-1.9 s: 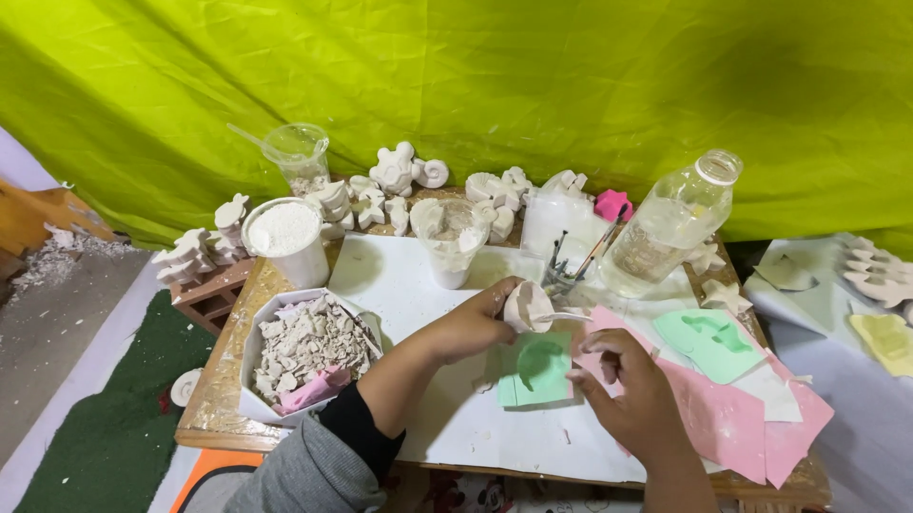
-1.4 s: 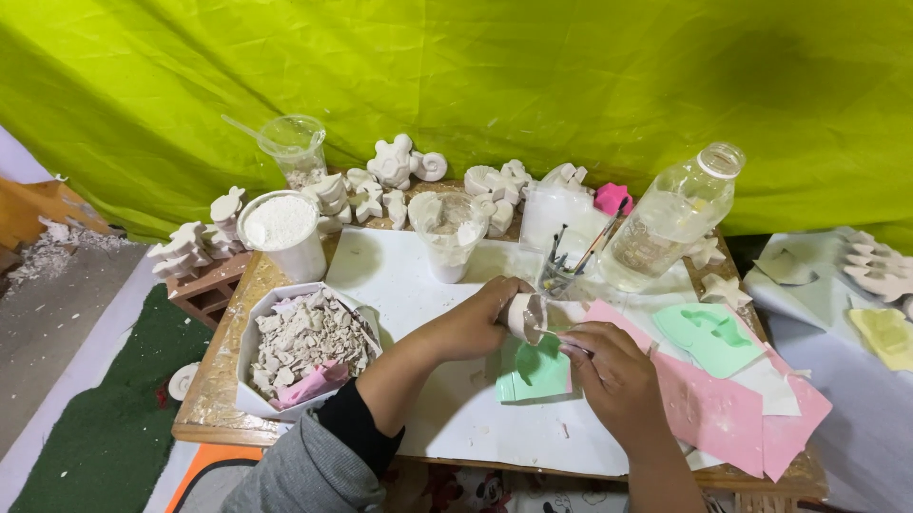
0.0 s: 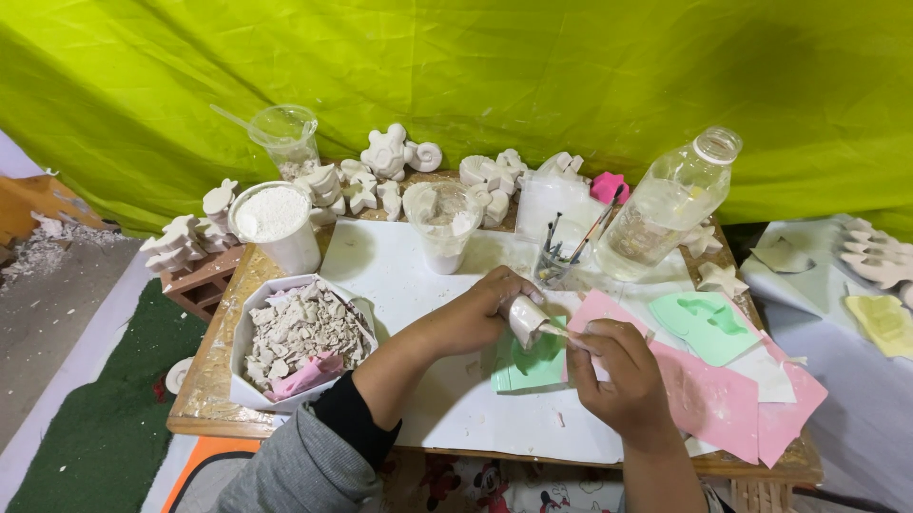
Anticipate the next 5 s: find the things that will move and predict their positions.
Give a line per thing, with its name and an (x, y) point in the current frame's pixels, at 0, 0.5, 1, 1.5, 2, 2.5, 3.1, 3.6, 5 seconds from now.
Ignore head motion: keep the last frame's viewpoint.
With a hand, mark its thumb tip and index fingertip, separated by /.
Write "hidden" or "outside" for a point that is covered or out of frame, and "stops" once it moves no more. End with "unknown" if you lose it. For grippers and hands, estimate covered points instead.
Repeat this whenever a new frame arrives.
right hand: (580, 344)/(578, 339) (584, 351)/(565, 341) (576, 348)/(567, 339) (584, 343)/(575, 339) (582, 345)/(574, 340) (585, 352)/(581, 342) (578, 362)/(568, 358) (588, 354)/(570, 347) (570, 358)/(558, 348)

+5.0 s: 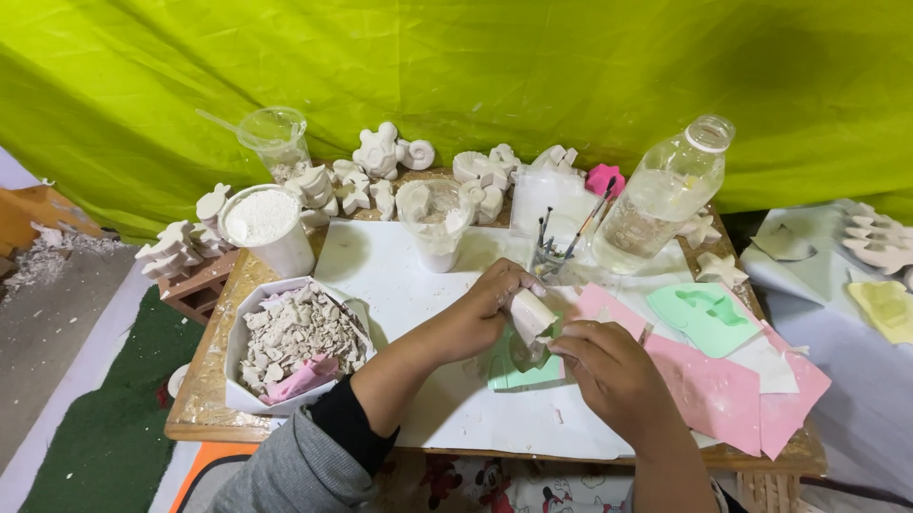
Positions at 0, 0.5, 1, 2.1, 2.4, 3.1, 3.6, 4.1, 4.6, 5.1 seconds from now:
small white plaster mixing cup: (531, 313) (529, 313) (528, 309) (521, 298) (518, 295) (517, 293) (518, 294) (523, 298) stops
thin white stirring stick: (551, 341) (559, 333) (573, 340) (558, 333) (555, 335) (548, 341) (563, 337) (568, 311) (567, 311) (567, 326)
left hand: (493, 313)/(543, 292) (490, 314)/(540, 296) (494, 308)/(538, 286) (496, 300)/(528, 274) (491, 299)/(522, 272) (495, 299)/(522, 272) (495, 300)/(523, 271) (508, 301)/(530, 274) (512, 269)/(512, 283) (505, 259)/(531, 271)
right hand: (566, 354)/(554, 344) (582, 344)/(562, 335) (599, 350)/(591, 342) (568, 336)/(564, 321) (564, 338)/(555, 322) (553, 348)/(546, 333) (586, 342)/(590, 329) (582, 330)/(585, 323) (575, 324)/(574, 304) (564, 335)/(555, 324)

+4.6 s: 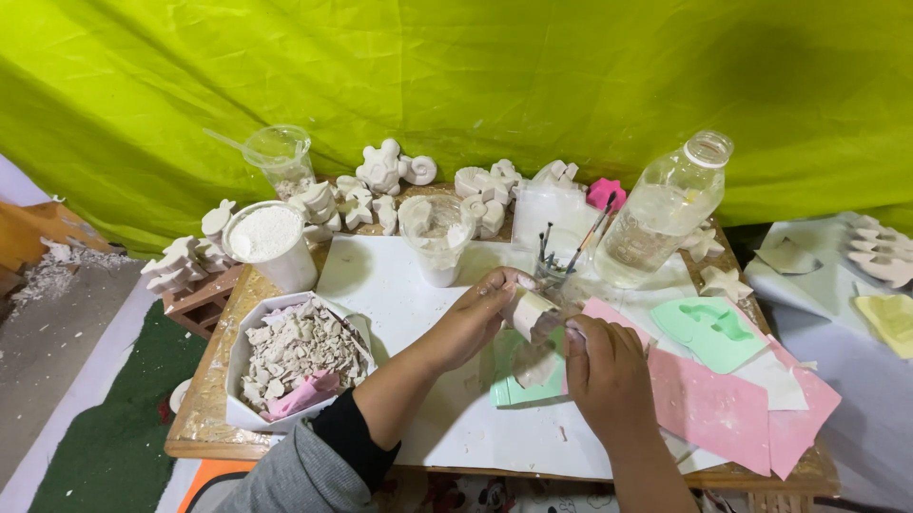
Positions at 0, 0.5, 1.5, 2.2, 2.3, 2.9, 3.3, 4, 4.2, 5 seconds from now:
thin white stirring stick: (568, 326) (568, 342) (580, 340) (581, 346) (586, 337) (561, 344) (587, 330) (579, 335) (567, 337) (578, 342)
left hand: (513, 285)/(513, 298) (505, 274)/(531, 287) (508, 280)/(526, 283) (510, 282)/(529, 283) (513, 283)/(533, 289) (516, 287)/(537, 294) (517, 289)/(539, 295) (514, 287)/(534, 295) stops
right hand: (576, 340)/(575, 320) (566, 351)/(556, 340) (586, 349)/(583, 341) (577, 357)/(580, 345) (595, 345)/(591, 340) (586, 356)/(571, 349) (606, 345)/(601, 338) (592, 343)/(585, 331) (575, 345)/(567, 336) (587, 350)/(573, 339)

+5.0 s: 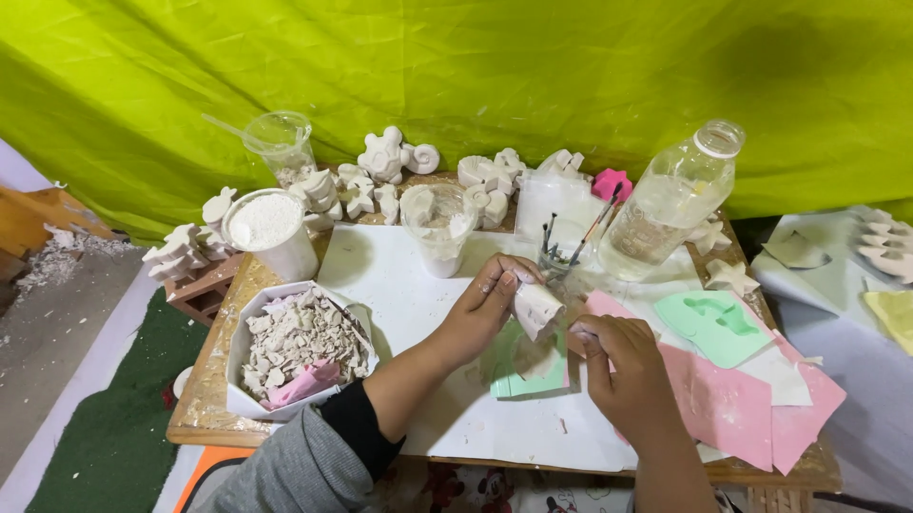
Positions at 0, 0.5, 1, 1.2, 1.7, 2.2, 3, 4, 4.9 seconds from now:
small white plaster mixing cup: (536, 309) (538, 314) (526, 296) stops
thin white stirring stick: (581, 333) (585, 339) (567, 348) (566, 346) (557, 341) (556, 350) (558, 346) (563, 348) (585, 345)
left hand: (513, 273)/(533, 283) (517, 277)/(539, 290) (501, 261)/(519, 273) (496, 258)/(511, 271) (494, 255)/(503, 266) stops
right hand: (590, 342)/(575, 330) (609, 347)/(589, 337) (598, 354)/(581, 350) (581, 356)/(579, 337) (568, 345)/(558, 342) (562, 348)/(553, 344) (569, 344)/(565, 339) (574, 343)/(564, 338) (620, 349)/(609, 342)

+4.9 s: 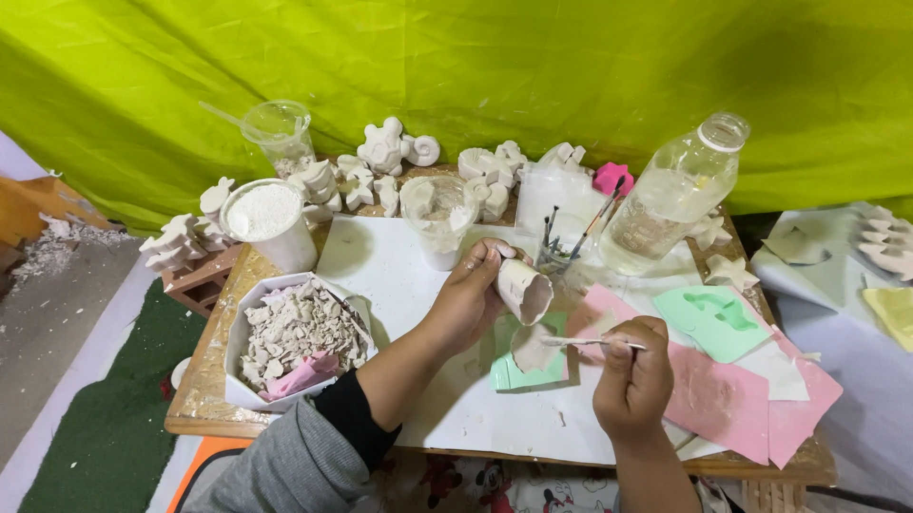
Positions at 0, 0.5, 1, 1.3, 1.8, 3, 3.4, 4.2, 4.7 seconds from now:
small white plaster mixing cup: (524, 291) (532, 309) (526, 293) (537, 305) (534, 303) (539, 306) (540, 303) stops
thin white stirring stick: (585, 341) (570, 332) (552, 336) (562, 333) (588, 327) (582, 319) (584, 311) (574, 326) (567, 330)
left hand: (497, 252)/(505, 259) (516, 268)/(522, 270) (501, 256)/(509, 263) (515, 269)/(529, 274) (511, 268)/(522, 272) (531, 283)/(533, 265) (523, 272)/(540, 277) (516, 266)/(534, 268) (515, 266)/(535, 267)
right hand: (619, 344)/(609, 338) (577, 343)/(578, 333) (561, 355)/(556, 350) (572, 346)/(560, 333) (594, 333)/(577, 324) (583, 327)/(573, 319) (593, 325)/(590, 314) (575, 328)/(569, 339) (575, 331)/(569, 341)

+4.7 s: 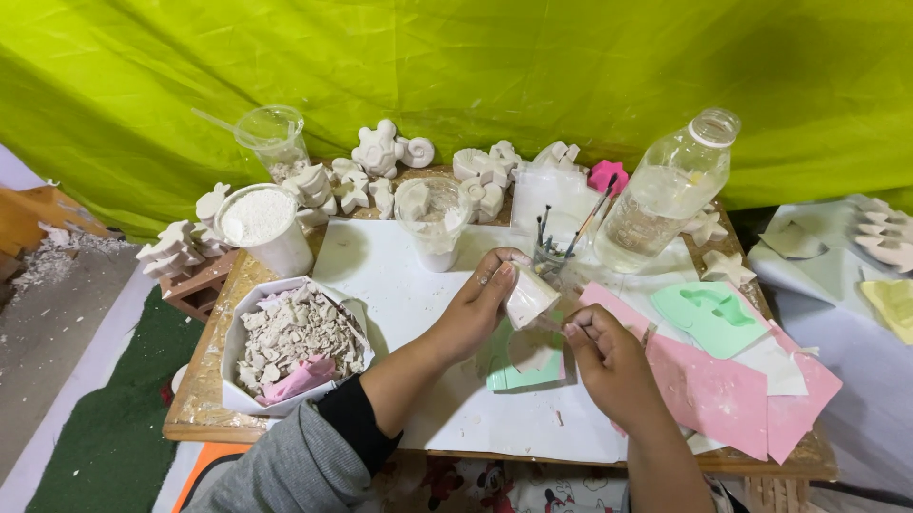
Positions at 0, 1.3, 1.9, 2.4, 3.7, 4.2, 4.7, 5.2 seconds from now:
small white plaster mixing cup: (529, 296) (516, 279) (516, 279) (512, 280) (509, 281) (509, 283) (505, 281) (519, 290)
thin white stirring stick: (562, 328) (558, 336) (554, 346) (555, 338) (561, 340) (555, 338) (563, 340) (566, 325)
left hand: (508, 265)/(527, 266) (490, 251)/(507, 248) (488, 249)/(507, 245) (484, 249)/(501, 244) (482, 250)/(499, 245) (484, 249)/(501, 246) (478, 249)/(500, 245) (494, 253)/(519, 261)
right hand: (570, 329)/(564, 339) (574, 338)/(569, 337) (572, 350)/(560, 329) (572, 344)/(563, 315) (582, 345)/(576, 319) (562, 342)/(552, 317) (584, 342)/(574, 327) (588, 355)/(595, 343)

